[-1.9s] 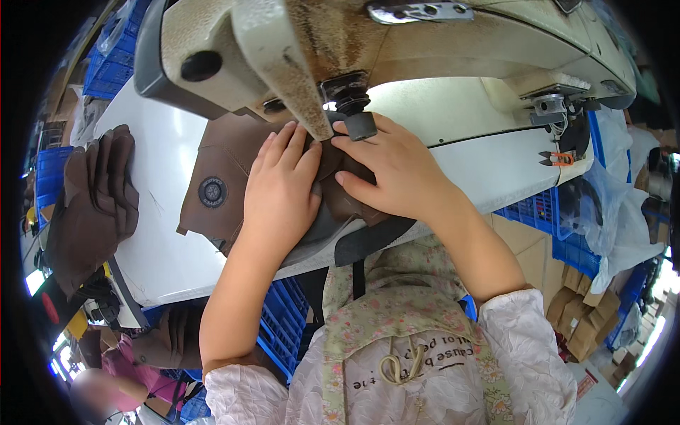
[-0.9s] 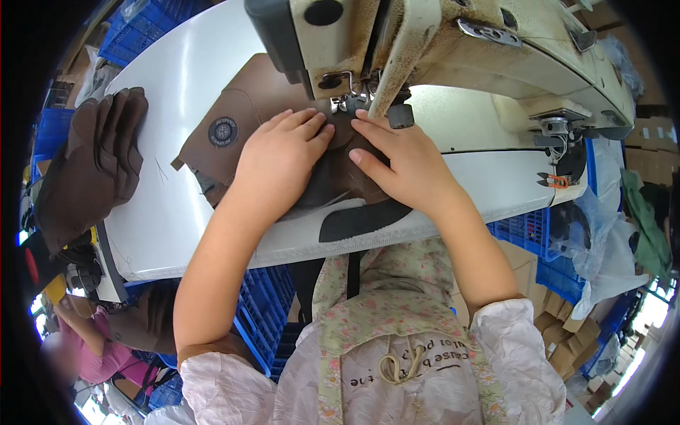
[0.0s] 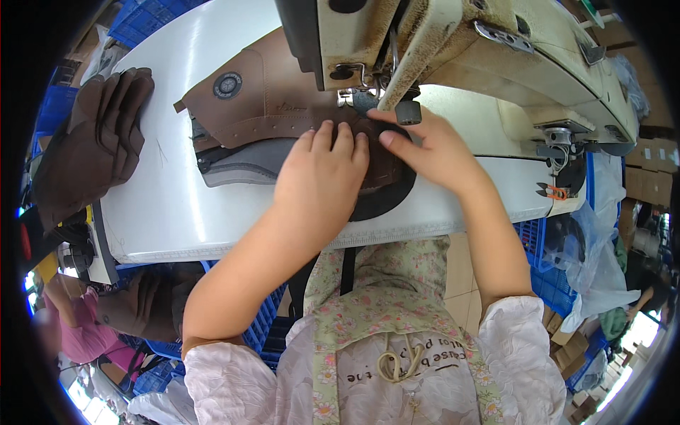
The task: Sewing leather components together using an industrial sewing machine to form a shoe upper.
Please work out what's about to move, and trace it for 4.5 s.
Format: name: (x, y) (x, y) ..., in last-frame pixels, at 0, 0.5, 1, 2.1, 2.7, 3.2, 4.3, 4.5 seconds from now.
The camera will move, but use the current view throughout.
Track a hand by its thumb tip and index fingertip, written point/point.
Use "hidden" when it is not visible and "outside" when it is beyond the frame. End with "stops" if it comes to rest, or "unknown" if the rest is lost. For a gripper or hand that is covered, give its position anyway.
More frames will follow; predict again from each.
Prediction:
brown leather shoe upper: (282, 122) (280, 113) (279, 115) (279, 75) (278, 71) (271, 81) (268, 84) (269, 86)
curved black fabric strip: (397, 193) (386, 191) (385, 187) (345, 176) (336, 166) stops
left hand: (347, 179)/(356, 135) (333, 166)/(347, 137) (338, 169)/(353, 136) (307, 133)/(333, 117) (298, 137)/(337, 124) (295, 136)/(338, 123) (302, 146)/(337, 124) (303, 145)/(336, 122)
right hand: (382, 140)/(374, 120) (398, 146)/(378, 134) (396, 146)/(378, 140) (379, 148)/(356, 127) (370, 167)/(354, 148) stops

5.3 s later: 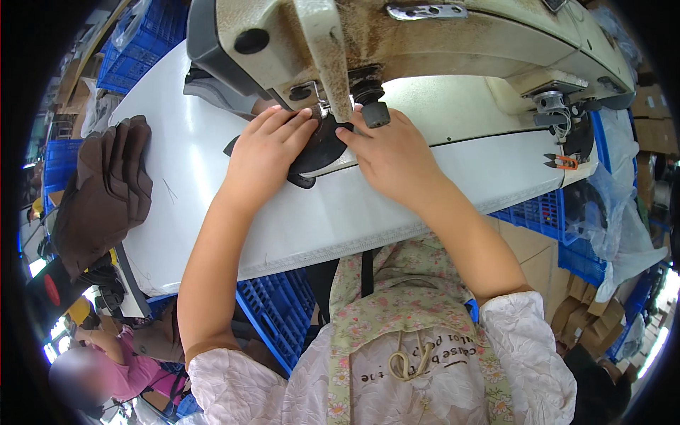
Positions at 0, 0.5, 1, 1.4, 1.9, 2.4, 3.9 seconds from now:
brown leather shoe upper: (242, 104) (237, 105) (220, 106) (211, 118) (208, 119) (201, 127) (226, 181)
curved black fabric strip: (321, 155) (317, 152) (320, 144) (327, 142) (327, 138) (303, 154) (332, 151)
left hand: (293, 145)/(310, 123) (280, 149)/(306, 130) (281, 149)/(311, 126) (297, 143)/(316, 127) (295, 146)/(313, 119) (267, 156)/(294, 128) (306, 151)/(306, 137)
right hand: (359, 149)/(345, 136) (352, 158)/(343, 141) (355, 145)/(347, 131) (361, 137)/(353, 126) (356, 130)/(349, 119) (345, 155)/(335, 136) (359, 132)/(347, 115)

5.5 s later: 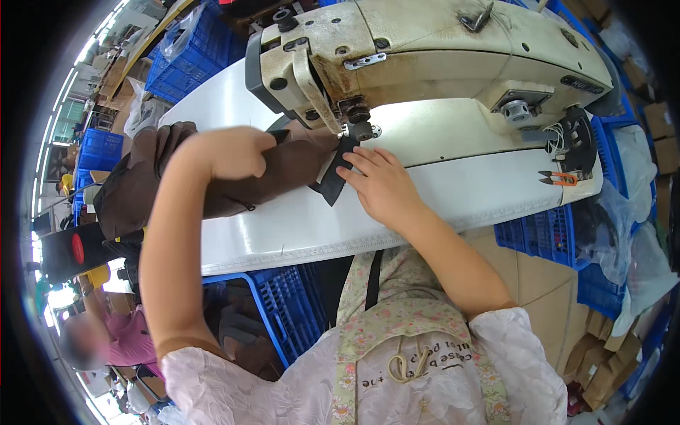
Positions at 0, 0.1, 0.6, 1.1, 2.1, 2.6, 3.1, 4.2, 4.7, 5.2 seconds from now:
brown leather shoe upper: (255, 178) (261, 182) (259, 177) (261, 179) (260, 180) (260, 181) (263, 179) (261, 185) (275, 216) (274, 212)
curved black fabric strip: (336, 172) (336, 173) (348, 159) (348, 160) (348, 159) (348, 159) (348, 157) (346, 155) (351, 163) (350, 147)
left hand: (256, 171)/(265, 161) (255, 170)/(258, 158) (313, 198)/(307, 163) (321, 207)/(318, 167) unknown
right hand: (359, 184)/(343, 171) (360, 185)/(343, 170) (371, 180)/(348, 166) (501, 150)/(494, 133) (622, 77)/(615, 77) (619, 108)/(618, 105) (606, 115)/(605, 115) (345, 185)/(341, 172) (357, 186)/(353, 174) (354, 184)/(346, 163)

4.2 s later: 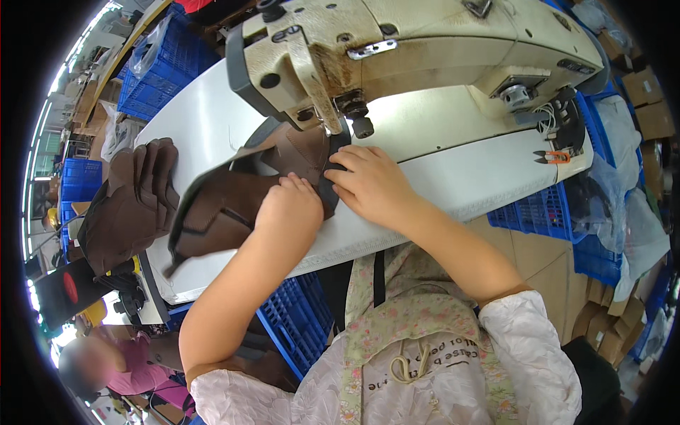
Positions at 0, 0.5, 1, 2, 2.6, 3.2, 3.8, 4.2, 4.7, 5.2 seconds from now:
brown leather shoe upper: (250, 197) (270, 228) (268, 225) (267, 226) (268, 226) (268, 222) (269, 218) (271, 212) (276, 209) (278, 207)
curved black fabric strip: (336, 154) (342, 162) (340, 145) (341, 145) (344, 153) (347, 153) (345, 154) (343, 155) (345, 164) (345, 164)
left hand: (299, 222)/(301, 179) (327, 234)/(317, 195) (329, 237)/(328, 198) (333, 229)/(330, 188) (334, 230)/(327, 188) (333, 232)/(328, 188) (341, 205)/(330, 182) (341, 197)/(331, 174) (340, 217)/(334, 184) (338, 215)/(336, 186)
right hand: (339, 187)/(333, 173) (352, 187)/(347, 174) (349, 184)/(338, 163) (352, 180)/(336, 157) (359, 185)/(347, 164) (362, 188)/(351, 167) unknown

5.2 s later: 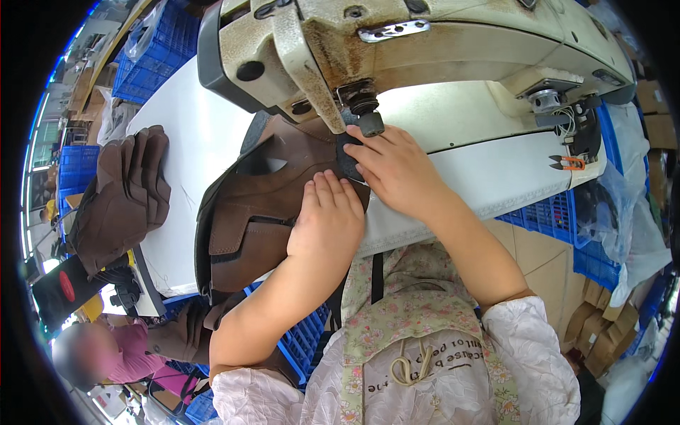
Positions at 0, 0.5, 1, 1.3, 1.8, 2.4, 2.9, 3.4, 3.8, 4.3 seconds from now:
brown leather shoe upper: (274, 202) (283, 200) (292, 195) (290, 191) (286, 199) (289, 194) (290, 182) (279, 166) (269, 160) (256, 159)
curved black fabric strip: (347, 156) (353, 152) (356, 140) (356, 137) hidden hidden hidden hidden hidden hidden
left hand: (339, 212)/(337, 180) (350, 200)/(347, 172) (357, 177)/(350, 153) (357, 173)/(349, 148) (354, 192)/(346, 165) (358, 192)/(354, 165) (358, 179)/(353, 157) (350, 161)/(344, 153) (345, 166)/(340, 154) (334, 174)/(335, 148)
right hand: (361, 168)/(354, 152) (367, 157)/(358, 141) (372, 140)/(362, 128) (377, 141)/(365, 129) (383, 143)/(361, 140) (385, 143)/(362, 140) (391, 133)/(372, 132) (385, 125)/(354, 122) (383, 126)/(353, 121) (387, 123)/(348, 121)

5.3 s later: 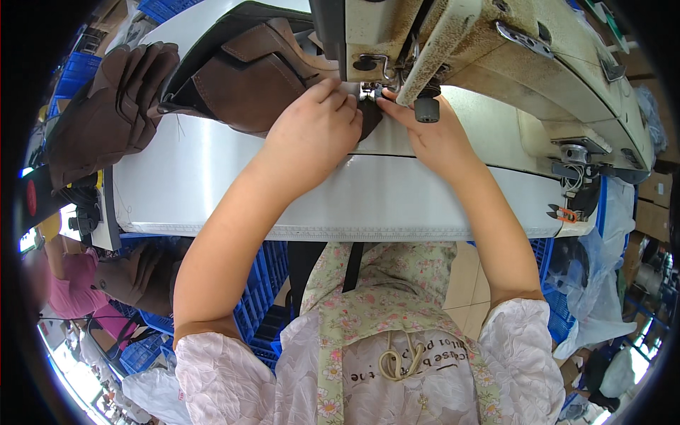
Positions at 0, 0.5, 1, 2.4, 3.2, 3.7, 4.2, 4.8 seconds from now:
brown leather shoe upper: (266, 76) (274, 65) (273, 66) (286, 42) (274, 33) (258, 28) (251, 25) (294, 32)
left hand: (331, 138)/(353, 110) (332, 135)/(347, 108) (339, 129)/(346, 113) (330, 106)/(349, 88) (328, 112)/(338, 99) (333, 108)/(340, 100) (330, 111)/(340, 98) (336, 110)/(351, 93)
right hand: (408, 122)/(385, 109) (410, 122)/(385, 110) (415, 118)/(380, 107) (405, 113)/(383, 97) (405, 125)/(393, 113) (397, 119)/(403, 125) (395, 118)/(394, 114) (411, 121)/(393, 105)

